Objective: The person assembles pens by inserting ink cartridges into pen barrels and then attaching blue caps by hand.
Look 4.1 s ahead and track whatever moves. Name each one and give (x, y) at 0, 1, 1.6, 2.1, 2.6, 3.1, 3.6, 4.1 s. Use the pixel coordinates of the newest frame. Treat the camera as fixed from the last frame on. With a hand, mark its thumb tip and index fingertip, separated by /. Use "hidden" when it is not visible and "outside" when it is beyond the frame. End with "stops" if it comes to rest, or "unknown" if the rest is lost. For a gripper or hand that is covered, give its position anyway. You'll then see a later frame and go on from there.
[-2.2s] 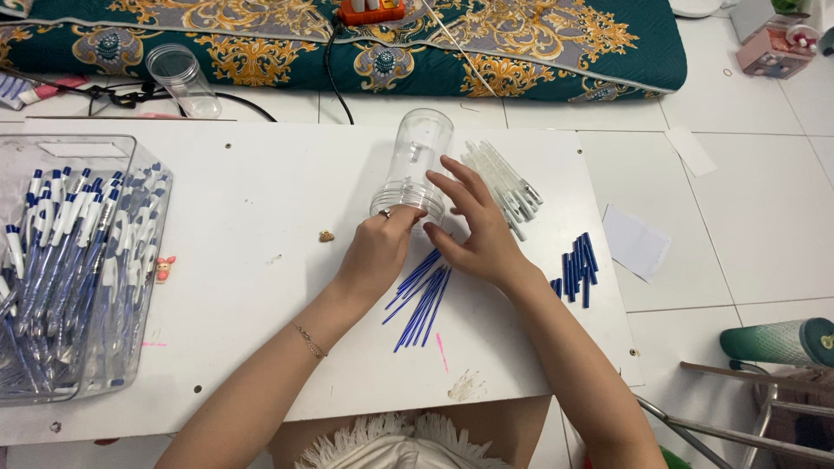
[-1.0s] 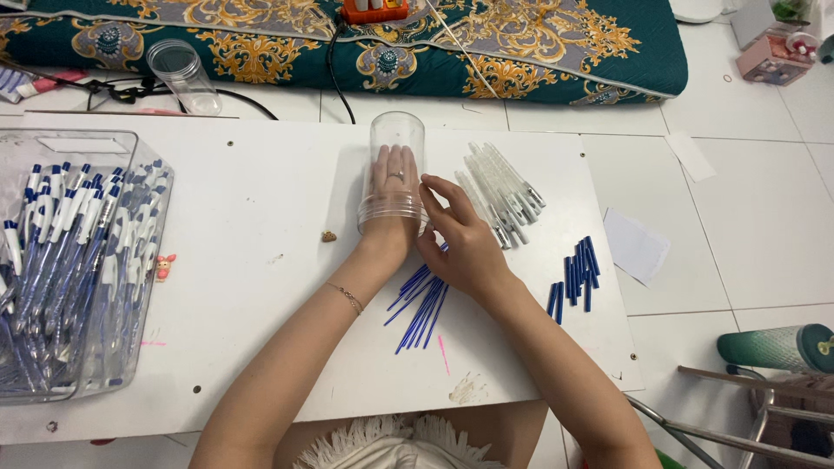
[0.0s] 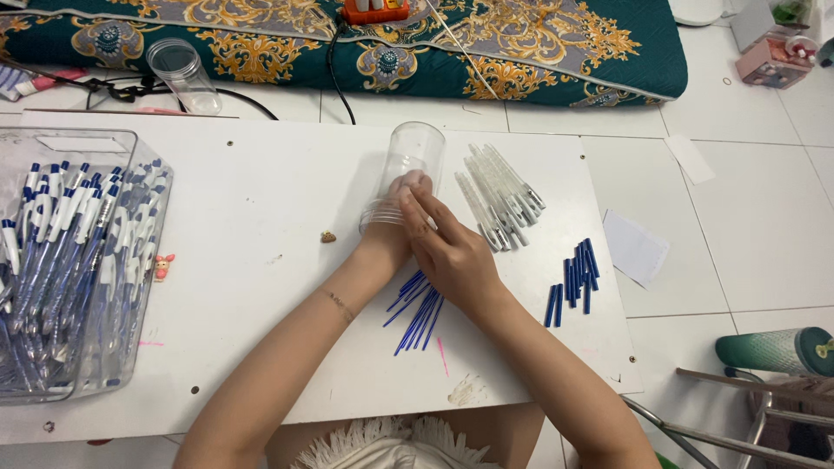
large clear plastic jar: (407, 176) (409, 176) (433, 155) (589, 152) stops
left hand: (424, 217)/(429, 185) (409, 249)/(416, 245) (409, 267)/(425, 256) (417, 267)/(428, 259) (407, 265)/(419, 266) (411, 236)/(413, 238) (413, 257)/(413, 243) (404, 236)/(412, 227)
right hand: (419, 228)/(392, 197) (433, 224)/(410, 195) (472, 189)/(458, 158) (648, 154)/(650, 118) (666, 128)/(687, 110) (442, 263)/(431, 250) (447, 253)/(440, 256) (456, 236)/(443, 236)

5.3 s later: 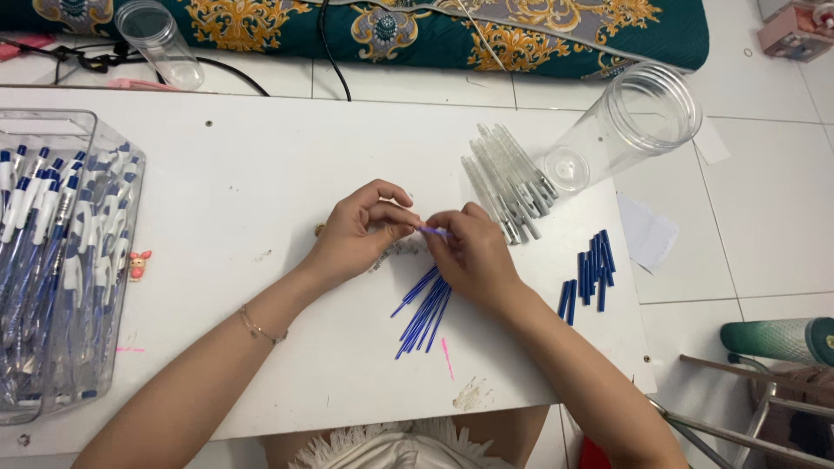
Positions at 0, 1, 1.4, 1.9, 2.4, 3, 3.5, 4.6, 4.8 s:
bunch of clear pen barrels: (508, 180) (508, 180) (508, 180) (475, 162) (403, 171) (424, 181) stops
thin blue ink cartridge: (437, 232) (435, 240) (512, 181) (482, 181) (419, 192) (433, 249) (436, 229) stops
left hand: (415, 228)/(412, 208) (423, 249)/(410, 214) (418, 233)/(408, 213) (414, 236)/(412, 225) (406, 230)/(403, 223) (406, 220)/(398, 210) (403, 217)/(392, 202) (450, 360)/(438, 360) (449, 365)/(439, 366)
right hand: (428, 234)/(428, 232) (427, 241)/(419, 238) (520, 187)/(507, 167) (463, 183)/(508, 159) (410, 192)/(431, 157) (417, 234)/(412, 223) (421, 216)/(416, 212) (428, 229)/(427, 221) (427, 227)/(426, 221)

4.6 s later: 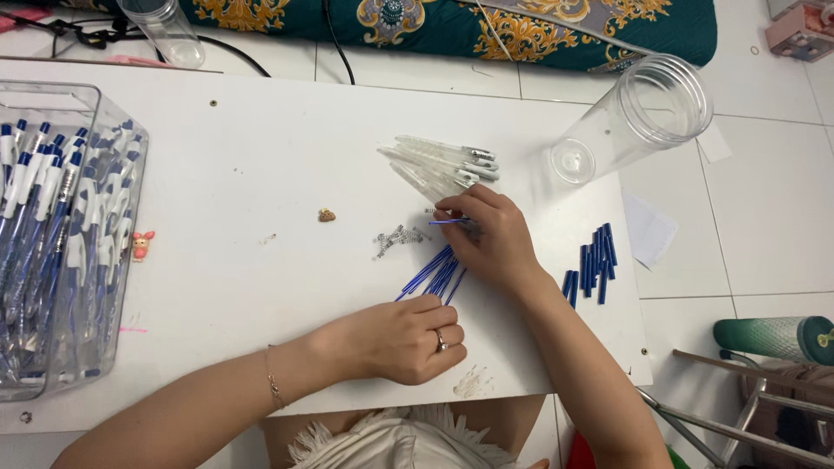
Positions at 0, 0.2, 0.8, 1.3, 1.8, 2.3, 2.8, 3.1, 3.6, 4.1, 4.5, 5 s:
thin blue ink cartridge: (452, 221) (451, 222) (449, 222) (455, 218) (458, 213) (473, 204) (455, 244) (536, 180) (499, 185) (472, 201) (461, 220) (264, 94)
left hand: (460, 345)/(447, 345) (457, 351)/(447, 351) (451, 359)/(449, 369) (442, 380)/(448, 385) (434, 243)/(429, 250) (424, 232)/(422, 230) (429, 238)/(425, 234) (380, 189)/(390, 180) (376, 186)/(389, 182) (407, 210)/(414, 207) (406, 219)/(421, 211) (299, 136)/(297, 134)
right hand: (440, 216)/(439, 208) (438, 214)/(438, 208) (451, 216)/(439, 209) (451, 208)/(445, 203) (447, 204)/(448, 200) (463, 208)/(458, 199) (438, 243)/(433, 236) (533, 180)/(485, 184) (496, 183)/(480, 179) (461, 202)/(448, 200) (436, 231)/(436, 208) (568, 255)/(587, 243)

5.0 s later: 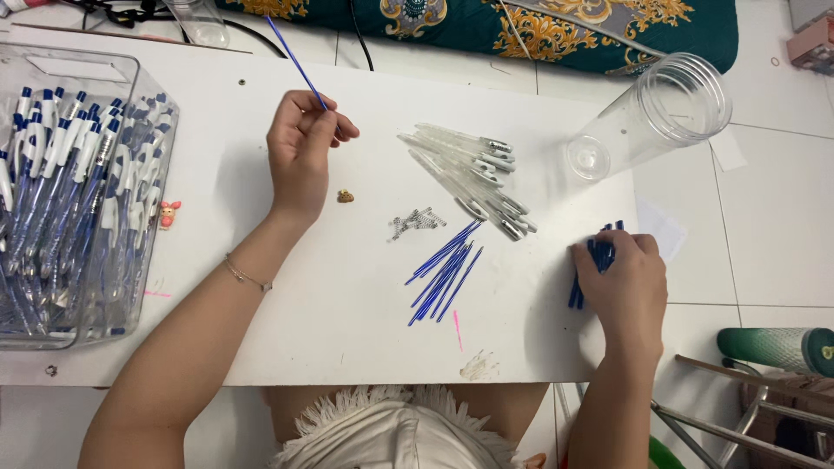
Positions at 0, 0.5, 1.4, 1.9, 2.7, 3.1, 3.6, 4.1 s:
thin blue ink cartridge: (300, 69) (363, 111) (391, 120) (368, 140) (370, 146) (401, 130) hidden hidden
clear pen barrel with white clip: hidden hidden hidden (511, 217) (447, 231) (412, 213) (381, 189) (410, 207)
blue pen cap: hidden (592, 235) hidden hidden hidden hidden (518, 192) (504, 202)
left hand: (330, 112)/(329, 111) (382, 145)/(379, 147) (401, 164)/(401, 164) (399, 163)/(402, 157) (402, 171)/(409, 169) (404, 170)/(427, 157) (386, 169)/(415, 141) (435, 217)/(444, 198)
right hand: (582, 248)/(601, 238) (589, 243)/(598, 232) (503, 203)/(505, 195) (485, 201)/(498, 195) (443, 239)/(448, 242) (460, 237)/(442, 223) (520, 189)/(519, 170) (515, 205)/(513, 192)

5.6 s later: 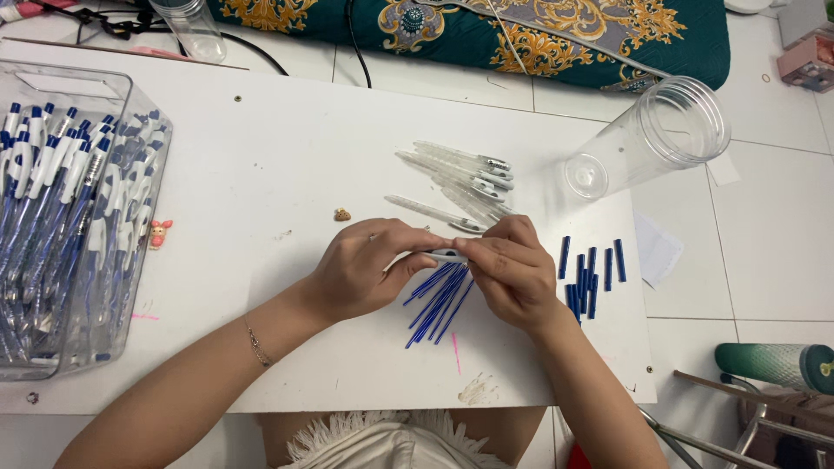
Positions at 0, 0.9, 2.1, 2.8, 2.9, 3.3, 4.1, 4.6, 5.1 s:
left hand: (439, 258)/(441, 239) (436, 262)/(431, 236) (65, 165)/(11, 155) (397, 262)/(388, 261) (395, 260)/(385, 264) (395, 256)/(387, 257) (394, 250)/(394, 254) (393, 241)/(415, 222) (401, 236)/(410, 234)
right hand: (470, 255)/(456, 238) (473, 258)/(460, 233) (423, 258)/(413, 250) (429, 253)/(431, 248) (429, 251)/(431, 249) (432, 249)/(433, 247) (437, 247)/(440, 238) (560, 227)/(562, 224) (445, 285)/(442, 280)

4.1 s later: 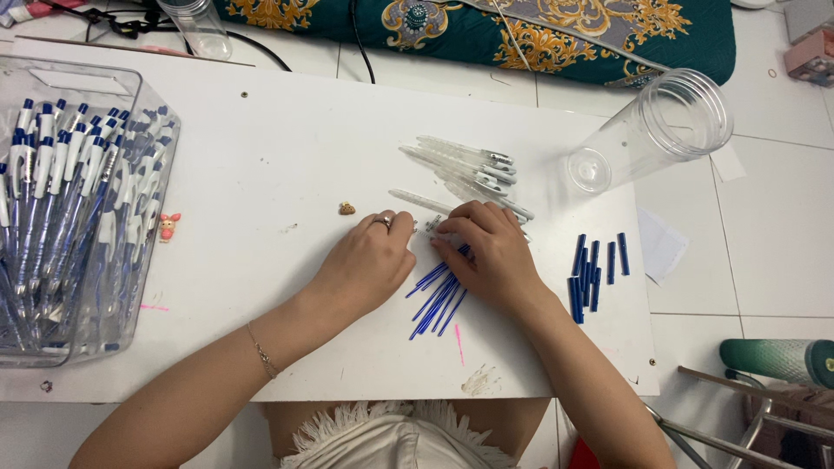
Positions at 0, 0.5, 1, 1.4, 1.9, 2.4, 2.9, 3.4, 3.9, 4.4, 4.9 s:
thin blue ink cartridge: hidden hidden hidden (466, 252) (502, 231) (460, 220) (373, 184) (392, 190) (384, 195) (382, 190) (392, 165)
clear pen barrel with white clip: (426, 203) (426, 203) (426, 203) (426, 203) (426, 203) (426, 203) (501, 212) (479, 287) (467, 294) (457, 294) (431, 254)
left hand: (397, 242)/(397, 246) (396, 232)/(418, 214) (404, 227)/(413, 226) (423, 233)/(423, 225) (439, 245)/(448, 231) (431, 230)/(449, 223) (403, 201)/(407, 196) (414, 213)/(416, 205) (406, 209)/(417, 212) (409, 214)/(417, 217) (422, 233)/(442, 223)
right hand: (439, 239)/(442, 230) (562, 218)/(564, 216) (447, 276)/(444, 271) (472, 245)/(467, 238) (517, 230)/(515, 222) (467, 225)/(460, 206) (493, 202)/(482, 194) (459, 264)/(469, 265) (453, 272)/(457, 264) (447, 275)/(447, 268) (466, 251)/(463, 249)

